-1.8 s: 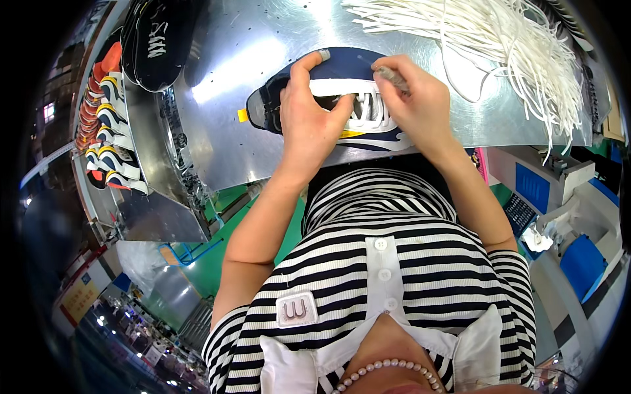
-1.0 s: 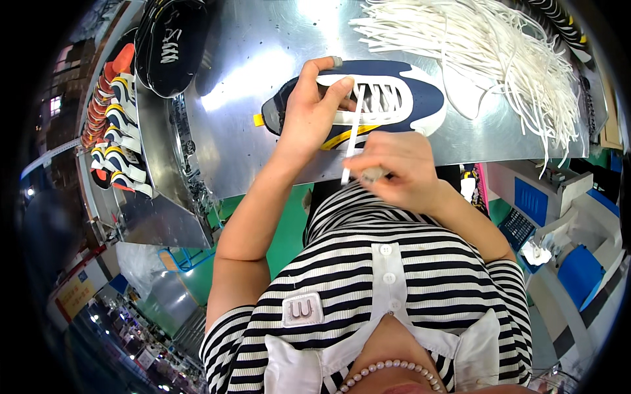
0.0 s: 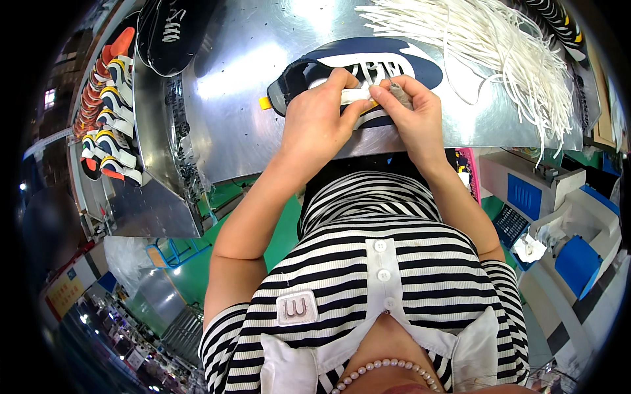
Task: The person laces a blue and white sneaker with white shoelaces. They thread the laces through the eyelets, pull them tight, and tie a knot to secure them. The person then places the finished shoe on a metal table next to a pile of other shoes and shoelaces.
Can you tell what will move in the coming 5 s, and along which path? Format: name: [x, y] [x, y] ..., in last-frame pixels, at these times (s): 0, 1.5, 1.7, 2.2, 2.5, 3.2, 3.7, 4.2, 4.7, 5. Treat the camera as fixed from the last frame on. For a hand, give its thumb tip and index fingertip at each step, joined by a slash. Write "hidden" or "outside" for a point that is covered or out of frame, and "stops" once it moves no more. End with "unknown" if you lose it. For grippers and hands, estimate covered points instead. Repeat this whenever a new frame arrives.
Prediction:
navy and white sneaker upper: [353, 81] [363, 93] [362, 98] [186, 39] [173, 43] [176, 34] stops
navy and white sneaker upper: hidden outside outside outside outside outside [345, 78] [345, 78] [323, 104] [323, 79]
lacing awl with taped handle: [399, 94] [409, 82] [406, 83] [450, 57] [464, 25] [487, 20] [488, 41] [510, 233] [365, 75] [387, 61]
white shoelace: [371, 79] [387, 95] [385, 96] hidden hidden hidden hidden hidden hidden hidden
white shoelace: hidden hidden hidden hidden [450, 65] [462, 38] [463, 64] [547, 140] [356, 112] [367, 92]
left hand: [369, 103]/[351, 88] [321, 148]/[308, 129] [328, 153]/[323, 132] [214, 34]/[211, 30] [203, 6]/[181, 5] outside [230, 89]/[214, 74] [410, 20]/outside [297, 115]/[288, 99] [327, 38]/[356, 66]
right hand: [374, 90]/[374, 86] [405, 87]/[409, 77] [403, 86]/[404, 79] [430, 49]/[433, 51] [449, 18]/[460, 22] [477, 18]/[461, 12] [473, 39]/[458, 41] [470, 270]/[459, 256] [350, 75]/[350, 62] [367, 61]/[373, 45]

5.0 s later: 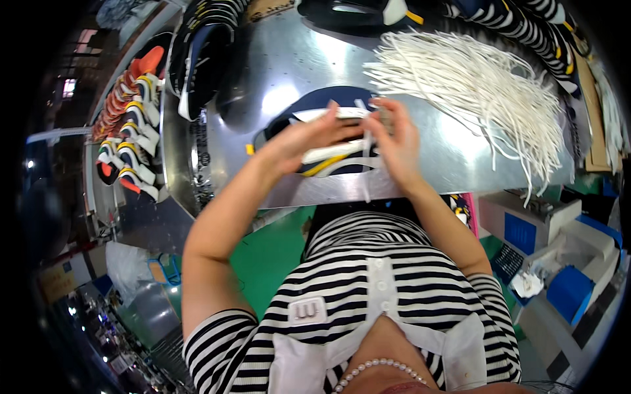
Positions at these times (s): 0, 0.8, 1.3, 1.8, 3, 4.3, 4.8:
navy and white sneaker upper: [330, 133] [342, 126] [338, 131] [330, 138] [348, 109] [356, 130] [344, 132]
lacing awl with taped handle: [385, 117] [405, 135] [407, 146] [406, 135] [437, 226] [401, 148] [476, 136]
white shoelace: [367, 146] [382, 149] [374, 155] [370, 160] [400, 152] [386, 116] [369, 136]
left hand: [334, 98]/[359, 121] [370, 124]/[378, 122] [368, 132]/[372, 127] [354, 139]/[360, 133] [341, 125]/[336, 111] [375, 138]/[368, 131] [355, 160]/[363, 151]
right hand: [368, 118]/[374, 102] [382, 135]/[398, 117] [395, 141]/[401, 138] [404, 139]/[404, 128] [424, 231]/[422, 227] [395, 147]/[402, 149] [452, 135]/[458, 129]

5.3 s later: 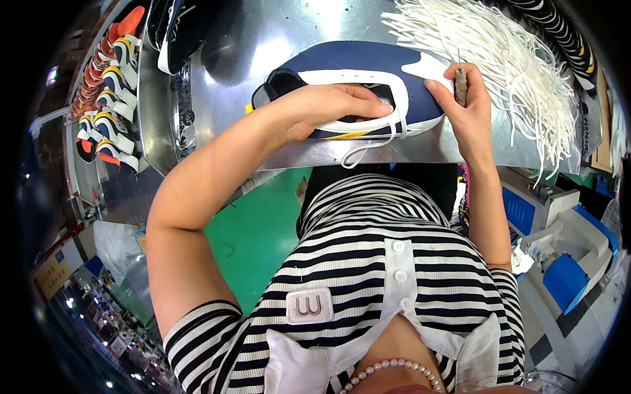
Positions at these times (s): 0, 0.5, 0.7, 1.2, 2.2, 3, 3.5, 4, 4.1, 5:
navy and white sneaker upper: [353, 92] [357, 95] [367, 79] [379, 87] [374, 95] [378, 93] [370, 97] [367, 100] [366, 98] [373, 97]
lacing awl with taped handle: [460, 85] [456, 89] [466, 92] [466, 92] [428, 95] [417, 80] [410, 70] [419, 62] [435, 65] [409, 94]
white shoelace: [380, 138] [385, 137] [381, 108] [414, 133] [402, 123] [399, 126] [395, 119] [405, 113] [397, 114] [393, 117]
left hand: [390, 114]/[383, 117] [366, 97]/[364, 95] [306, 64]/[304, 55] [397, 153]/[396, 145] [403, 87]/[393, 93] [404, 96]/[400, 102] [395, 98]/[386, 83] [315, 130]/[319, 106] [372, 136]/[372, 127] [389, 132]/[381, 122]
right hand: [427, 83]/[446, 81] [430, 84]/[441, 88] [440, 86]/[449, 92] [457, 87]/[462, 86] [408, 98]/[418, 79] [405, 98]/[413, 90] [410, 73]/[411, 62] [415, 64]/[417, 56] [432, 66]/[427, 52] [398, 130]/[407, 122]

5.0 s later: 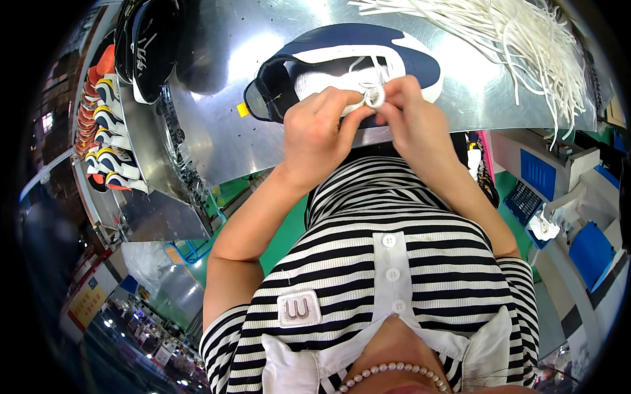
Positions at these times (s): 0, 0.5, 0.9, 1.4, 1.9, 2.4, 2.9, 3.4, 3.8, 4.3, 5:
navy and white sneaker upper: [343, 77] [342, 89] [345, 90] [332, 90] [337, 90] [335, 78] [343, 69] [328, 41] [338, 16] [334, 28] [344, 49]
lacing awl with taped handle: [381, 65] [367, 90] [408, 37] [399, 78] [383, 85] [435, 65] [427, 98] [427, 165] [439, 73] [418, 171] [414, 44]
white shoelace: [373, 94] [378, 117] [376, 91] [375, 97] [366, 105] [370, 79] [370, 72] [359, 43] [397, 45] [389, 74] [378, 50]
left hand: [367, 111]/[355, 102] [361, 123]/[354, 121] [366, 128]/[341, 84] [346, 83]/[317, 64] [344, 88]/[316, 68] [333, 77]/[302, 50] [336, 105]/[306, 68] [350, 61]/[334, 43] [364, 70]/[365, 46] [356, 68]/[353, 46] [379, 70]/[360, 53]
right hand: [379, 107]/[388, 96] [368, 103]/[360, 86] [376, 48]/[364, 36] [375, 77]/[380, 65] [374, 90]/[384, 83] [415, 66]/[421, 50] [397, 100]/[411, 92] [416, 164]/[410, 153] [409, 74]/[398, 82] [394, 179]/[394, 174] [385, 42]/[389, 31]

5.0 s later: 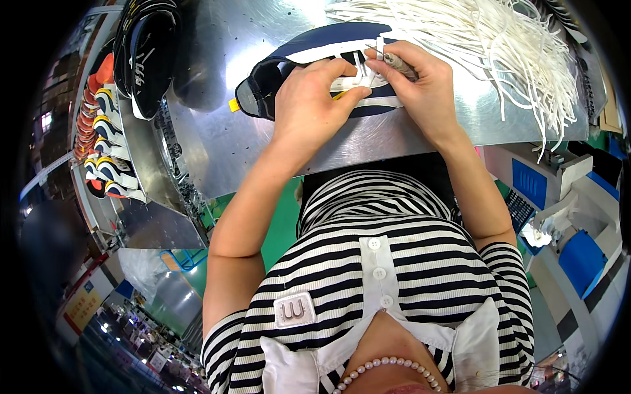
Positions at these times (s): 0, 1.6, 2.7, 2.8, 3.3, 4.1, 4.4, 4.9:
navy and white sneaker upper: [330, 72] [330, 98] [312, 103] [313, 104] [314, 108] [316, 101] [319, 104] [331, 87]
lacing awl with taped handle: [398, 65] [375, 91] [387, 96] [386, 97] [374, 99] [354, 102] [353, 104] [391, 140]
white shoelace: [365, 71] [368, 129] [356, 106] [355, 106] [344, 112] [338, 107] [343, 111] [348, 90]
left hand: [364, 92]/[347, 74] [352, 127]/[352, 122] [339, 95]/[316, 73] [338, 95]/[316, 73] [333, 102]/[319, 77] [331, 104]/[320, 72] [333, 100]/[324, 73] [324, 88]/[309, 62]
right hand: [370, 64]/[375, 53] [361, 99]/[355, 87] [367, 96]/[374, 87] [368, 97]/[375, 89] [361, 94]/[367, 86] [356, 106]/[345, 96] [356, 106]/[343, 95] [369, 139]/[363, 130]

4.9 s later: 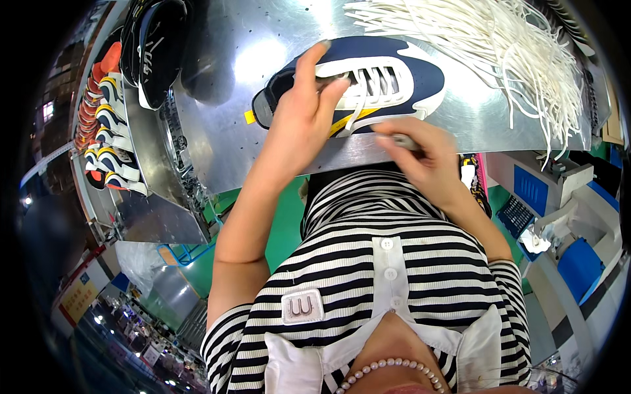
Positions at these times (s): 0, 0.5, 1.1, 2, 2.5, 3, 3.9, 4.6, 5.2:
navy and white sneaker upper: [350, 86] [342, 101] [346, 94] [365, 122] [348, 139] [141, 86] [157, 57] stops
navy and white sneaker upper: hidden hidden hidden hidden outside outside outside [301, 48] [352, 103]
lacing awl with taped handle: [406, 143] [404, 116] [403, 135] [421, 75] [400, 73] [402, 79] [405, 102] outside [469, 134]
white shoelace: [367, 91] [364, 104] [371, 89] [392, 132] [378, 134] [137, 88] [157, 59] stops
white shoelace: hidden hidden hidden hidden hidden hidden hidden outside [353, 231]
left hand: [342, 86]/[326, 59] [348, 117]/[338, 102] [359, 117]/[347, 97] [367, 147]/[362, 129] [304, 165]/[306, 144] [195, 26]/[164, 34] [224, 6]/[195, 7] [209, 88]/[236, 55] [298, 121]/[278, 98]
right hand: [384, 140]/[379, 131] [368, 113]/[371, 111] [393, 131]/[399, 124] [410, 84]/[411, 75] [396, 69]/[389, 70] [402, 75]/[393, 73] [390, 99]/[392, 86] outside [463, 138]/[455, 126]

